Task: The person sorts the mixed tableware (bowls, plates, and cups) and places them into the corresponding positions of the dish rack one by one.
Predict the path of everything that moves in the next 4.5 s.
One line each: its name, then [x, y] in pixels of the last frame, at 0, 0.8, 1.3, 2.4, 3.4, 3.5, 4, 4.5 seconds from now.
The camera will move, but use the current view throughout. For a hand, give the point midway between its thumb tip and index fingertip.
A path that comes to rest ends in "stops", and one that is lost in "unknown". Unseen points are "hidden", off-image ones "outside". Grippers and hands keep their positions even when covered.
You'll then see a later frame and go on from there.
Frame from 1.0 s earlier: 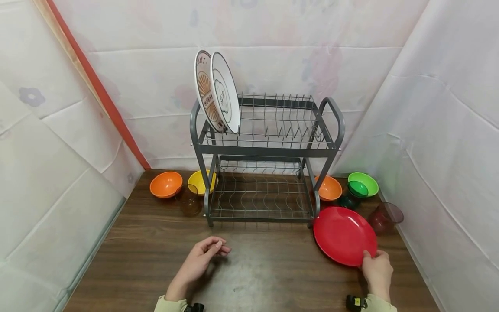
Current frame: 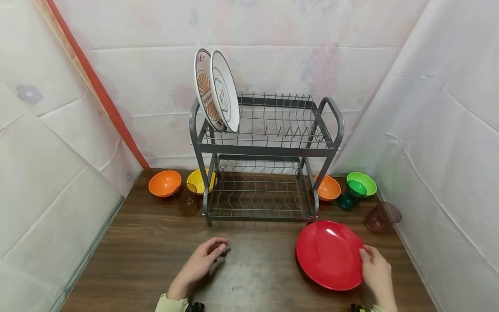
red plate: [331, 256] [271, 262] [263, 257] [254, 250] [233, 190] [228, 182] [215, 150] [205, 110]
left hand: [220, 245] [229, 242] [235, 248] [229, 241] [192, 189] [187, 180] [171, 157] [161, 120]
right hand: [356, 249] [293, 246] [286, 244] [272, 256] [277, 256] [278, 256] [289, 251] [291, 253]

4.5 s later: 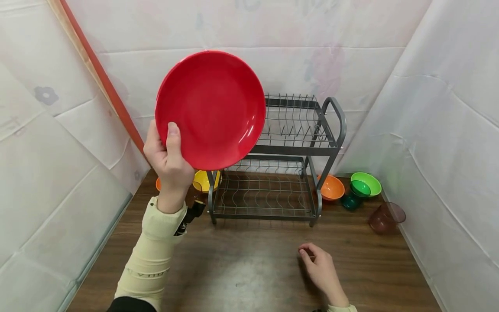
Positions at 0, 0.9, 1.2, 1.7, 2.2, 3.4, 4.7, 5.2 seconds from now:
red plate: [211, 110] [226, 79] [239, 78] [251, 68] [255, 73] [244, 88] [243, 94] [243, 94]
left hand: [168, 119] [196, 79] [216, 73] [236, 77] [241, 82] [237, 96] [242, 198] [239, 225]
right hand: [294, 251] [287, 253] [286, 253] [285, 255] [284, 255] [289, 254] [304, 246] [332, 238]

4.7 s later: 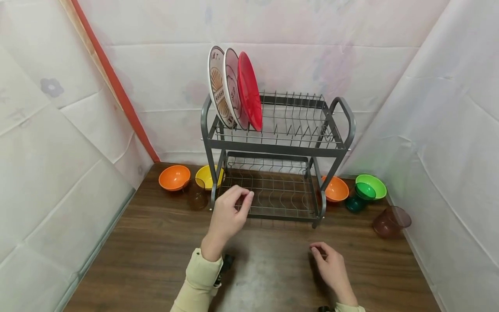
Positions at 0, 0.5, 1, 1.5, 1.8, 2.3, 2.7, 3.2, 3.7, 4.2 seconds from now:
translucent maroon cup: [391, 221] [391, 221] [391, 221] [391, 219] [391, 221] [386, 225] [381, 227] [365, 231] [336, 233] [302, 239]
left hand: [246, 197] [242, 224] [240, 244] [231, 249] [230, 249] [225, 248] [224, 245] [224, 242] [227, 241] [235, 240]
right hand: [306, 248] [335, 241] [365, 230] [379, 226] [380, 227] [380, 230] [378, 232] [369, 235] [344, 240] [311, 249]

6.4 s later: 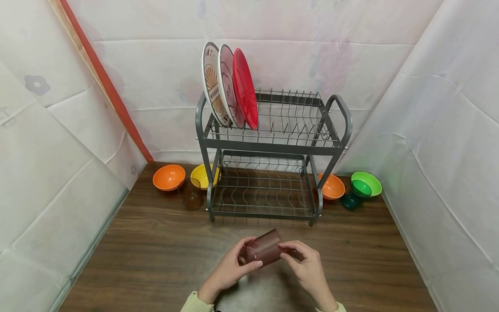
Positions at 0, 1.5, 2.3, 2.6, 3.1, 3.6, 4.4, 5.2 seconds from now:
translucent maroon cup: [264, 249] [259, 246] [259, 243] [259, 241] [260, 239] [256, 235] [251, 207] [248, 180]
left hand: [252, 251] [247, 240] [255, 236] [259, 237] [260, 236] [256, 231] [250, 203] [245, 177]
right hand: [273, 251] [267, 252] [261, 255] [259, 255] [259, 253] [259, 250] [261, 255] [259, 257]

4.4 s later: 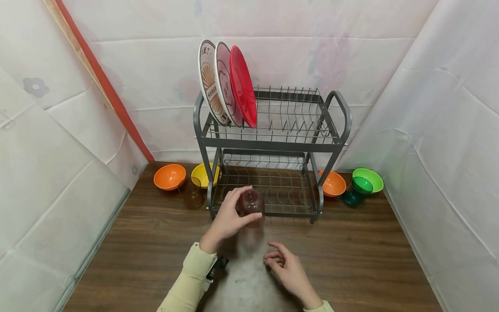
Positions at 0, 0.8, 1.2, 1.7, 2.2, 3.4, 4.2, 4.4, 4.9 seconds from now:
translucent maroon cup: [251, 205] [248, 179] [246, 168] [243, 160] [241, 155] [238, 156] [236, 156] stops
left hand: [250, 201] [245, 175] [244, 166] [241, 155] [240, 151] [232, 149] [236, 145] [242, 150] [249, 185]
right hand: [261, 253] [259, 255] [259, 256] [259, 256] [259, 256] [259, 258] [270, 251] [279, 247] [302, 236]

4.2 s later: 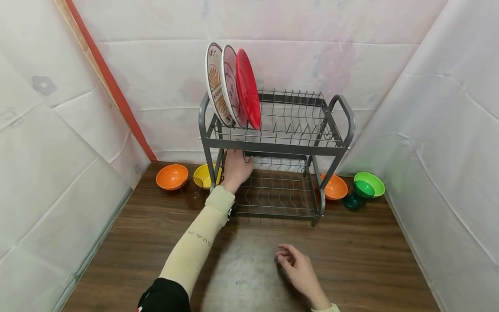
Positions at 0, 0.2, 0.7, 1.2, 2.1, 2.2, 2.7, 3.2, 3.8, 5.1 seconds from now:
translucent dark green cup: [359, 195] [359, 195] [359, 195] [359, 195] [359, 195] [359, 195] [356, 195] [356, 196] [356, 200] [323, 234]
left hand: [239, 146] [245, 151] [252, 187] [255, 218] [249, 245] [246, 246] [238, 245] [233, 244] [225, 239] [226, 236]
right hand: [272, 253] [280, 248] [303, 238] [331, 226] [355, 202] [355, 200] [354, 198] [353, 199] [355, 201] [334, 231]

